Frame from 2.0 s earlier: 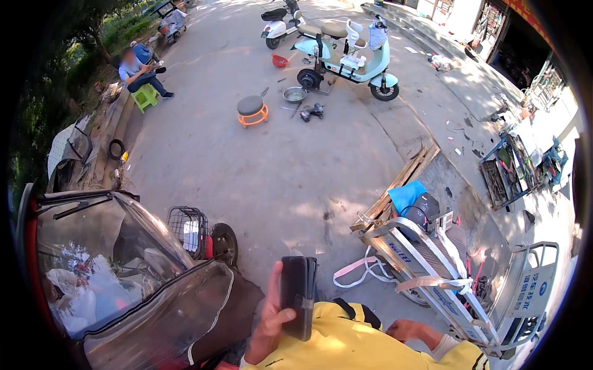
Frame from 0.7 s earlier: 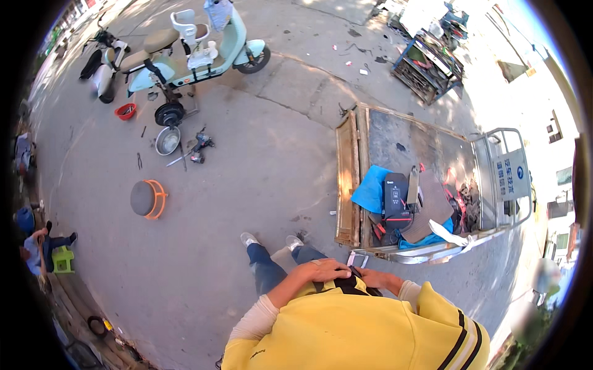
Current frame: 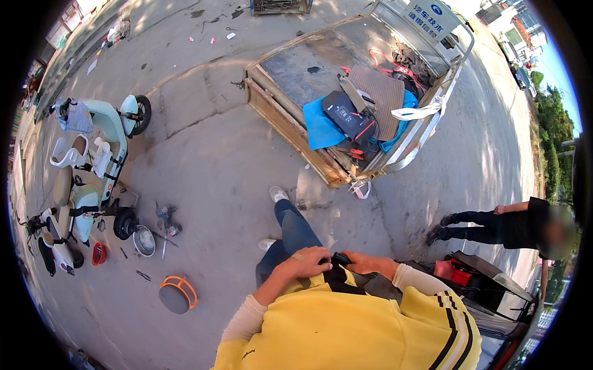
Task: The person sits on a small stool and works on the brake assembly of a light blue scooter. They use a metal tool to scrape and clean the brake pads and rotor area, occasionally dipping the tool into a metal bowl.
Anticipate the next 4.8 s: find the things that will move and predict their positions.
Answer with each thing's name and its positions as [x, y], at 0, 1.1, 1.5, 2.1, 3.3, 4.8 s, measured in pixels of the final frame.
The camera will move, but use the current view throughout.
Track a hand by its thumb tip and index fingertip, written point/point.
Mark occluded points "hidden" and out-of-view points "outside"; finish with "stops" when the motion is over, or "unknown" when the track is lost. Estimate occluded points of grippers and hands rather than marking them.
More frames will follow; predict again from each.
black smartphone: [341, 259] [322, 101] [322, 100] [318, 100] hidden hidden
left hand: [328, 266]/[328, 262] [246, 283]/[245, 286] [251, 282]/[249, 284] [282, 263]/[272, 269] [198, 282]/[206, 285] [148, 276]/[148, 284]
right hand: [343, 267]/[338, 256] [322, 105]/[336, 96] [322, 108]/[334, 97] [297, 218]/[296, 206] [187, 213]/[195, 206] [152, 267]/[154, 267]

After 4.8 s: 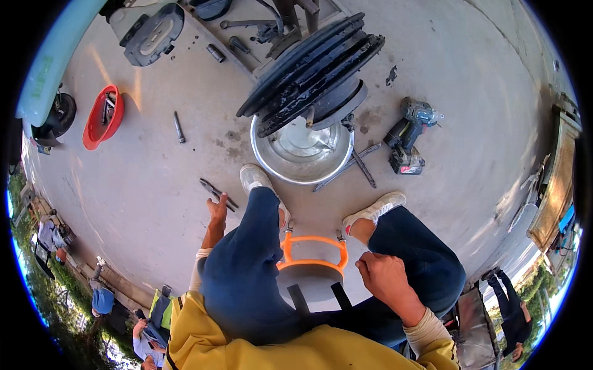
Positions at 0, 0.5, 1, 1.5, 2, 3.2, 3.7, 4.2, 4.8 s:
metal pliers: [218, 194] [194, 155] [293, 188] [289, 135] [287, 109] [293, 117] [282, 114] [301, 117] [339, 106]
black scooter wheel hub: [310, 79] [310, 79] [310, 79] [319, 76] [318, 64] [318, 74] [318, 75] [316, 79] [331, 76]
left hand: [227, 190]/[215, 198] [199, 163]/[201, 161] [264, 255]/[273, 226] [266, 105]/[256, 65] [260, 71]/[265, 55] [260, 81]/[259, 77] [258, 83]/[257, 77] [266, 83]/[262, 78] [289, 83]/[288, 75]
right hand: [356, 267]/[361, 267] [347, 279]/[354, 269] [277, 289]/[243, 257] [283, 186]/[276, 161] [276, 165]/[262, 134] [278, 162]/[260, 135] [272, 159]/[247, 134] [267, 149]/[255, 157] [286, 132]/[275, 141]

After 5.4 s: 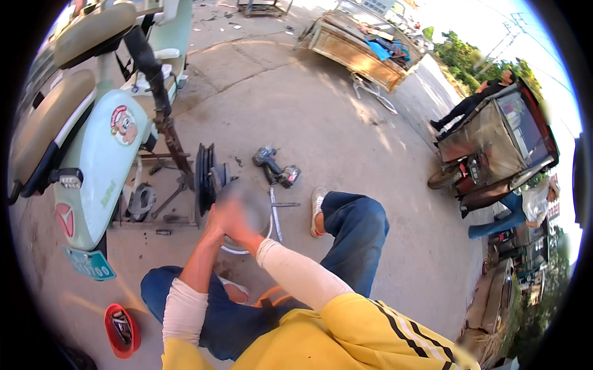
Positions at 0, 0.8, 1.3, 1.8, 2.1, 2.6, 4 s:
metal pliers: hidden hidden [215, 182] [211, 192] [197, 190] [234, 241] [174, 258]
left hand: [230, 197]/[225, 208] [230, 176]/[242, 179] [226, 186]/[234, 195] [211, 198]/[225, 206] [201, 197]/[220, 194] [235, 250]/[228, 255] [171, 250]/[166, 244]
right hand: [214, 204]/[210, 211] [226, 191]/[228, 188] [228, 213]/[227, 212] [218, 210]/[217, 211] [214, 207]/[212, 202] [239, 255]/[240, 260] [252, 266]/[252, 267]

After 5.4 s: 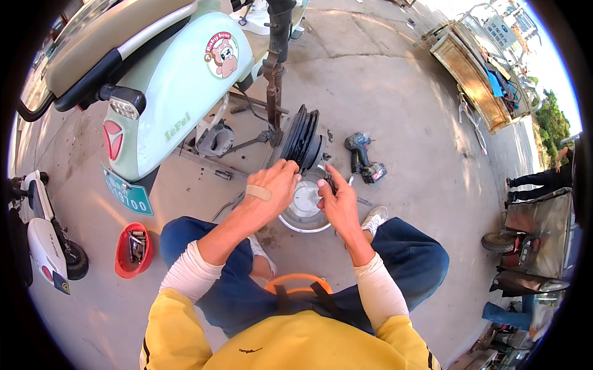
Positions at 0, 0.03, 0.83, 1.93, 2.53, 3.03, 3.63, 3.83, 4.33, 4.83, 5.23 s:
black-handled screwdriver: [330, 180] [327, 176] hidden [319, 151] [320, 150] [329, 252] [341, 260] stops
left hand: [292, 182]/[288, 176] [289, 167]/[284, 163] [287, 156]/[282, 158] [280, 157]/[277, 160] [292, 149]/[294, 134] [244, 173]/[246, 165] [272, 176]/[271, 174] [269, 174]/[266, 177] [277, 163]/[277, 166] [274, 169]/[274, 169] [279, 169]/[278, 167]
right hand: [319, 182]/[321, 174] [321, 179]/[327, 171] [317, 149]/[321, 147] [316, 155]/[318, 148] [316, 157]/[320, 148] [328, 251]/[329, 250] [304, 204]/[300, 205] [312, 190]/[306, 194] [276, 148]/[299, 125] [274, 155]/[299, 129] [287, 123]/[308, 109]

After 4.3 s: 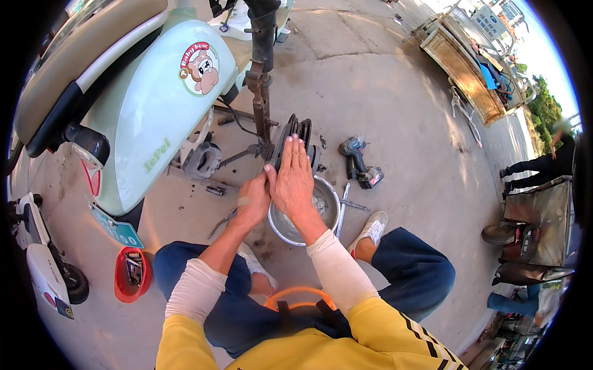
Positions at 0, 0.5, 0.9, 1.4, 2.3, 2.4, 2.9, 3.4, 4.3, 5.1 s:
black scooter wheel hub: [295, 143] [293, 144] [291, 156] [296, 158] [293, 157] [294, 157] [292, 157] [291, 148] [292, 158] [291, 149]
left hand: [271, 180]/[271, 182] [269, 185]/[268, 185] [273, 185]/[272, 183] [270, 181]/[270, 176] [269, 187]/[269, 185] [271, 188]/[270, 186] [268, 191]/[268, 187] [269, 182]/[269, 183] [265, 186]/[266, 184] [259, 181]/[262, 181]
right hand: [269, 164]/[292, 139] [268, 172]/[292, 143] [279, 137]/[301, 119] [300, 222]/[312, 213] [268, 210]/[272, 203] [265, 206]/[269, 198] [296, 213]/[290, 214] [270, 159]/[294, 135] [277, 149]/[298, 128] [260, 181]/[285, 151]

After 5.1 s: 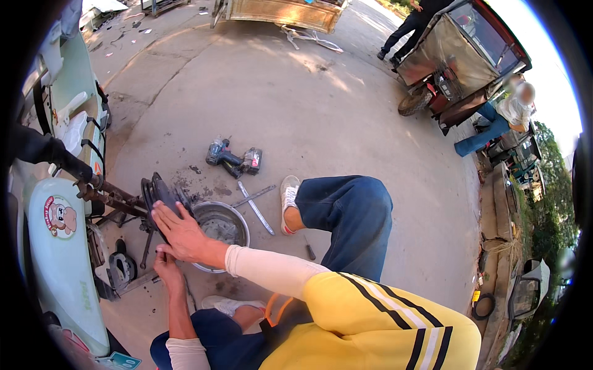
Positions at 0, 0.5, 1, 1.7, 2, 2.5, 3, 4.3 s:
left hand: [168, 246]/[171, 244] [177, 251]/[175, 249] [174, 248]/[172, 242] [173, 247]/[174, 241] [181, 248]/[178, 240] [176, 242]/[174, 237] [176, 244]/[174, 240] [172, 249]/[170, 247]
right hand: [160, 249]/[157, 213] [157, 236]/[154, 201] [231, 233]/[234, 228] [160, 219]/[158, 191] [150, 217]/[157, 185] [152, 226]/[156, 191] [165, 241]/[161, 207] [253, 210]/[249, 201]

